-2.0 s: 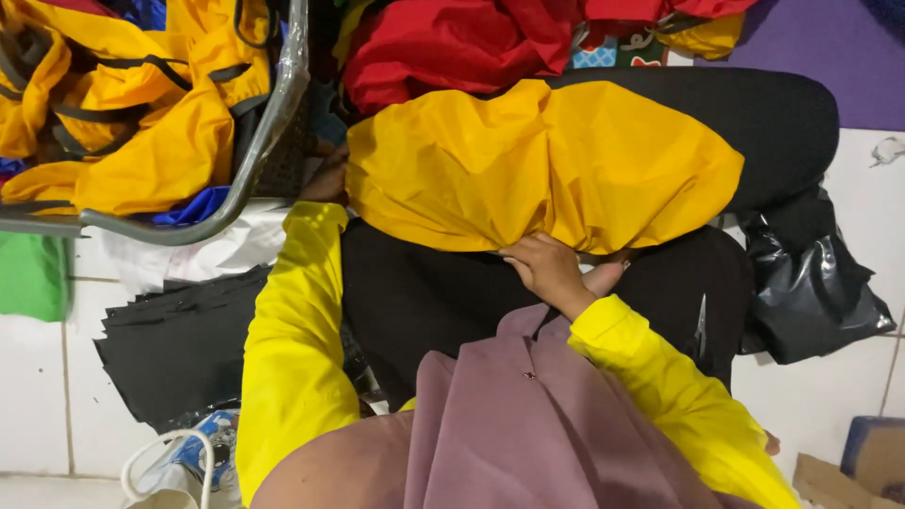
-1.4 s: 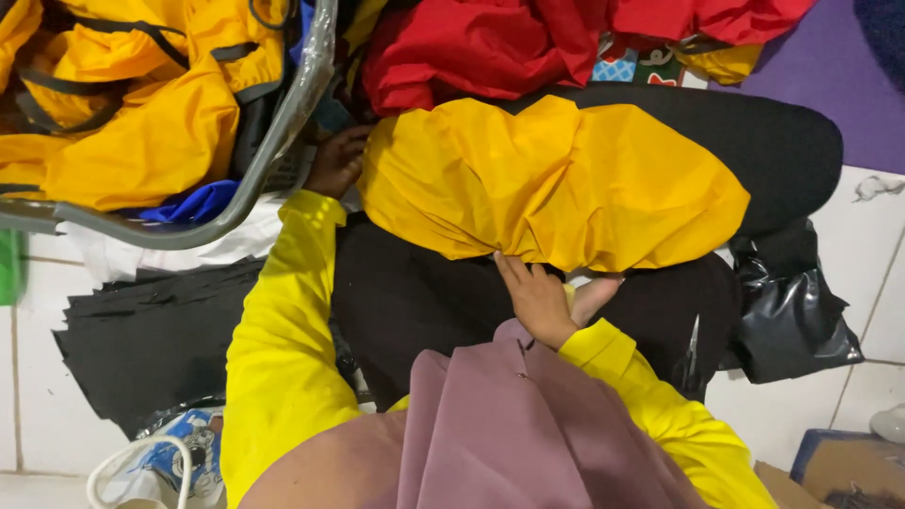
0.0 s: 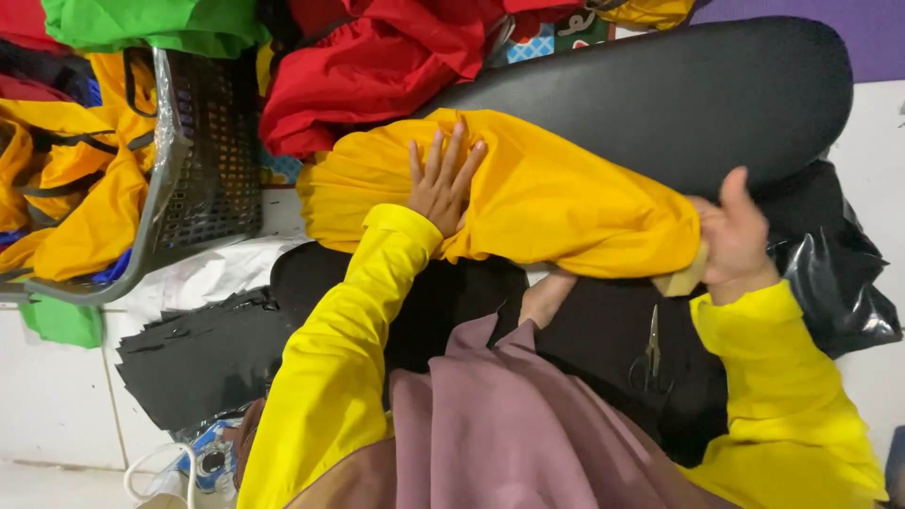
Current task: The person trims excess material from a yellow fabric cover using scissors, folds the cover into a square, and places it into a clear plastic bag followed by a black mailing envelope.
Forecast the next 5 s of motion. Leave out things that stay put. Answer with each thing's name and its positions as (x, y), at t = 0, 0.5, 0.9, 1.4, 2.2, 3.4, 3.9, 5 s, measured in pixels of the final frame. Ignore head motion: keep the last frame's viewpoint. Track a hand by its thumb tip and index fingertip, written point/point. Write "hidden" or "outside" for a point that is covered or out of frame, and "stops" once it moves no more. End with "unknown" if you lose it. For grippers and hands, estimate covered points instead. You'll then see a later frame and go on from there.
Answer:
yellow fabric seat cover: (502, 195) (547, 178) (543, 160) (551, 131) (543, 137) (548, 129) (523, 133) (477, 169)
small yellow sponge: (683, 274) hidden hidden hidden hidden (741, 238) (736, 250) (682, 268)
black motorcycle seat: (594, 124) (594, 124) (594, 124) (594, 124) (572, 152) (533, 163) (502, 157) (502, 157)
left hand: (477, 193)/(479, 146) (486, 202)/(496, 167) (493, 201)/(500, 164) (717, 99)/(734, 88) (741, 71)/(736, 65) (650, 144)/(646, 114) (481, 219)/(488, 198) (454, 243)/(440, 239)
right hand: (726, 181)/(646, 205) (817, 133)/(819, 127) (832, 108)/(826, 114) (825, 87)/(806, 105) (797, 115)/(788, 109) (788, 170)/(774, 173) (772, 184)/(770, 192) (599, 244)/(602, 240)

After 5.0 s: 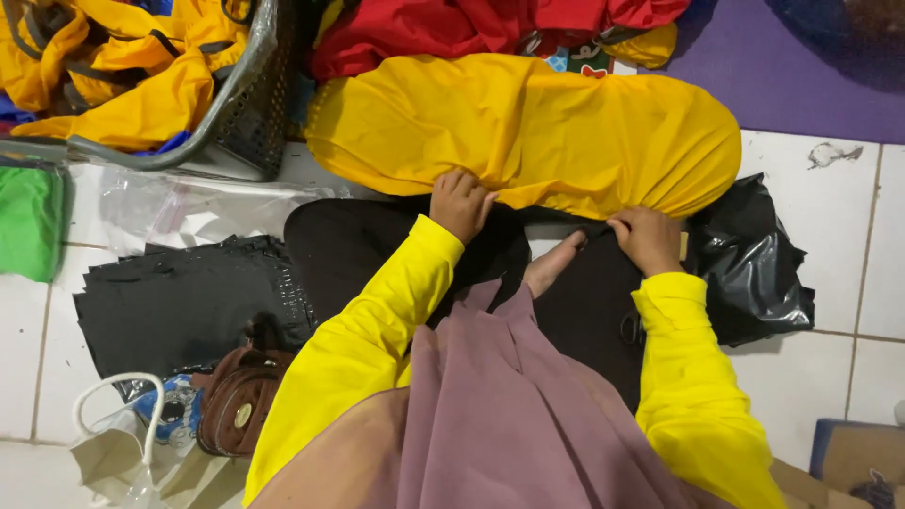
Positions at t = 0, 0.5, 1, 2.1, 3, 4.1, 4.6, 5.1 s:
yellow fabric seat cover: (523, 136) (526, 114) (517, 123) (516, 113) (543, 113) (555, 140) (527, 141) (530, 134)
small yellow sponge: (682, 246) (589, 136) (554, 133) (668, 68) hidden (449, 87) (690, 62) (525, 95)
left hand: (499, 191)/(484, 188) (528, 187)/(519, 133) (523, 179)/(508, 106) (516, 128)/(510, 94) (478, 102)/(480, 64) (368, 102)/(346, 122) (391, 98)/(356, 110) (382, 91)/(352, 102)
right hand: (613, 221)/(615, 219) (583, 135)/(595, 108) (542, 144)/(561, 108) (661, 65)/(677, 44) (490, 106)/(485, 90) (442, 91)/(445, 89) (678, 61)/(709, 35) (529, 95)/(532, 95)

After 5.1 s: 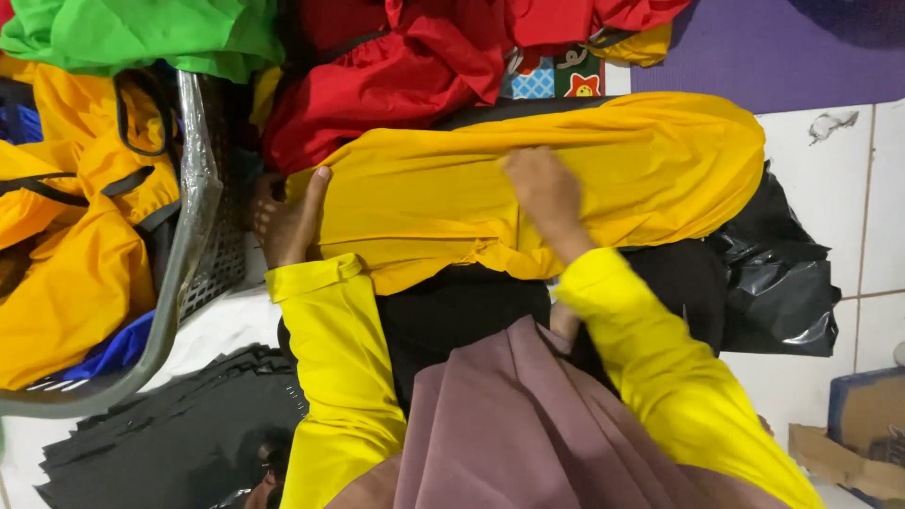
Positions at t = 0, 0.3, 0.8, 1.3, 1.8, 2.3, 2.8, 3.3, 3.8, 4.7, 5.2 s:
yellow fabric seat cover: (509, 191) (505, 191) (508, 187) (529, 187) (526, 188) (520, 191) (513, 202) (507, 192) (519, 184) (522, 188) (515, 187)
small yellow sponge: (508, 164) (755, 143) (729, 110) (601, 108) (557, 186) (554, 196) (683, 146) (658, 117) (446, 208) (483, 174) (515, 213)
left hand: (323, 172)/(279, 180) (403, 172)/(355, 142) (496, 212)/(494, 203) (504, 199)/(488, 190) (472, 184)/(480, 160) (516, 229)/(518, 176) (498, 218)/(491, 169) (333, 142)/(305, 138) (325, 147)/(271, 152) (471, 185)/(454, 130) (496, 229)/(494, 211)
right hand: (513, 165)/(516, 163) (740, 137)/(764, 122) (711, 106)/(733, 94) (600, 110)/(610, 99) (559, 187)/(564, 175) (559, 194)/(567, 173) (665, 145)/(685, 130) (645, 115)/(690, 80) (451, 212)/(455, 194) (494, 179)/(496, 161) (524, 211)/(529, 189)

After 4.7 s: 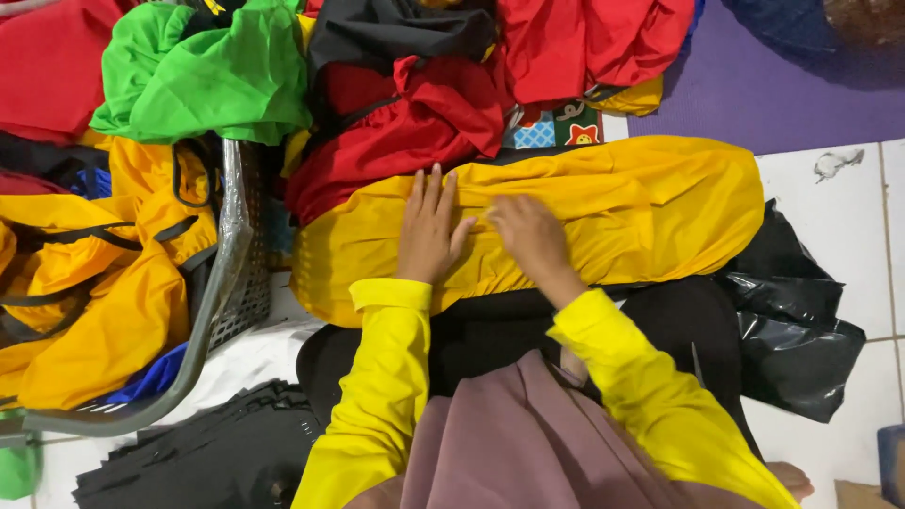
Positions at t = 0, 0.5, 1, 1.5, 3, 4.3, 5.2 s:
small yellow sponge: (491, 215) (522, 249) (628, 223) (674, 178) hidden (479, 238) (732, 179)
left hand: (476, 223)/(459, 176) (505, 264)/(502, 247) (485, 270)/(462, 268) (484, 265)/(471, 253) (502, 275)/(473, 188) (437, 218)/(423, 193) (356, 214)/(319, 203)
right hand: (500, 218)/(502, 202) (530, 246)/(534, 226) (616, 219)/(628, 202) (656, 178)/(674, 164) (520, 243)/(521, 227) (485, 240)/(490, 226) (727, 182)/(739, 183)

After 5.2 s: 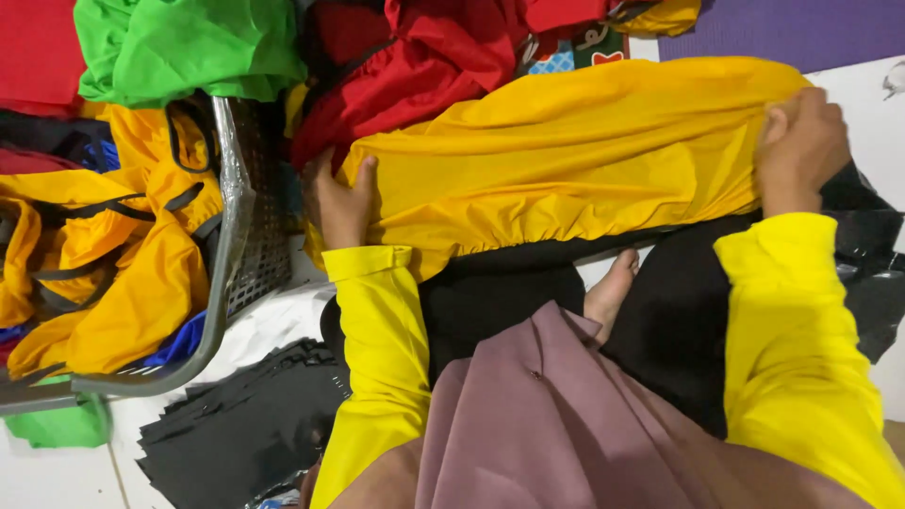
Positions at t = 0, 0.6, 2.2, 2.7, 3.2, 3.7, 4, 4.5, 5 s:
yellow fabric seat cover: (554, 158) (570, 170) (639, 173) (743, 169) (798, 166) (643, 184) (588, 201) (599, 179) (641, 118)
small yellow sponge: (778, 110) (579, 186) (775, 158) hidden hidden hidden (758, 198) (866, 145) (815, 149)
black motorcycle seat: (554, 173) (571, 180) (551, 173) stops
left hand: (372, 163)/(334, 154) (313, 206)/(304, 221) (488, 231)/(484, 220) (566, 252)/(572, 243) (620, 258)/(633, 244) (427, 193)/(417, 157) (474, 269)/(465, 254) (382, 228)/(375, 221) (370, 218)/(375, 201)
right hand: (771, 115)/(785, 115) (560, 185)/(569, 174) (751, 164)/(758, 136) outside outside outside (724, 190)/(756, 169) (866, 161)/(871, 124) unknown

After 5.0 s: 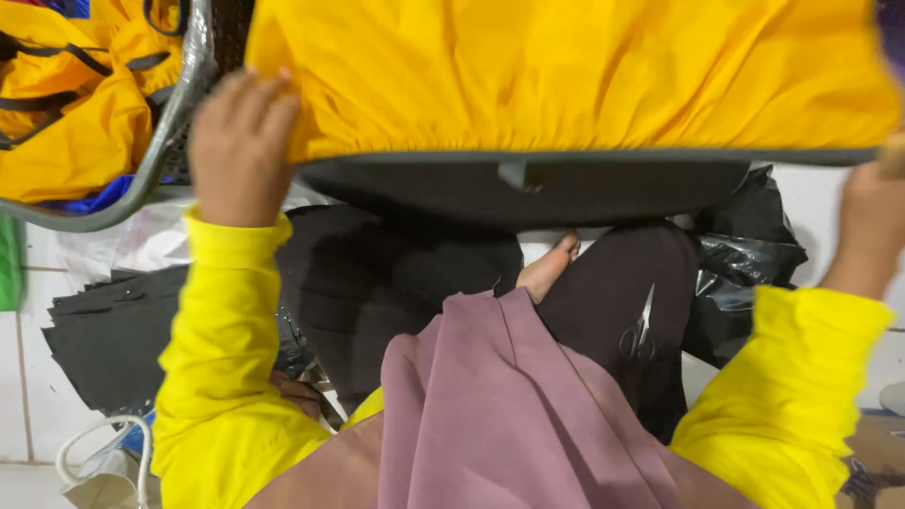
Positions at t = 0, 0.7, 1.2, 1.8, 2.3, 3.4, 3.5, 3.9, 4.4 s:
yellow fabric seat cover: (573, 78) (480, 135) (502, 142) (509, 150) (514, 151) (503, 123) (503, 123) (502, 118) (522, 120)
small yellow sponge: (738, 163) (665, 148) (685, 123) (507, 165) (458, 145) (461, 54) (423, 104) (400, 77) (454, 124)
left hand: (286, 114)/(292, 95) (534, 200)/(562, 159) (553, 225)/(560, 177) (544, 235)/(547, 188) (543, 236)/(543, 190) (434, 191)/(372, 100) (430, 183)/(369, 101) (425, 176)/(358, 94) (364, 172)/(284, 136)

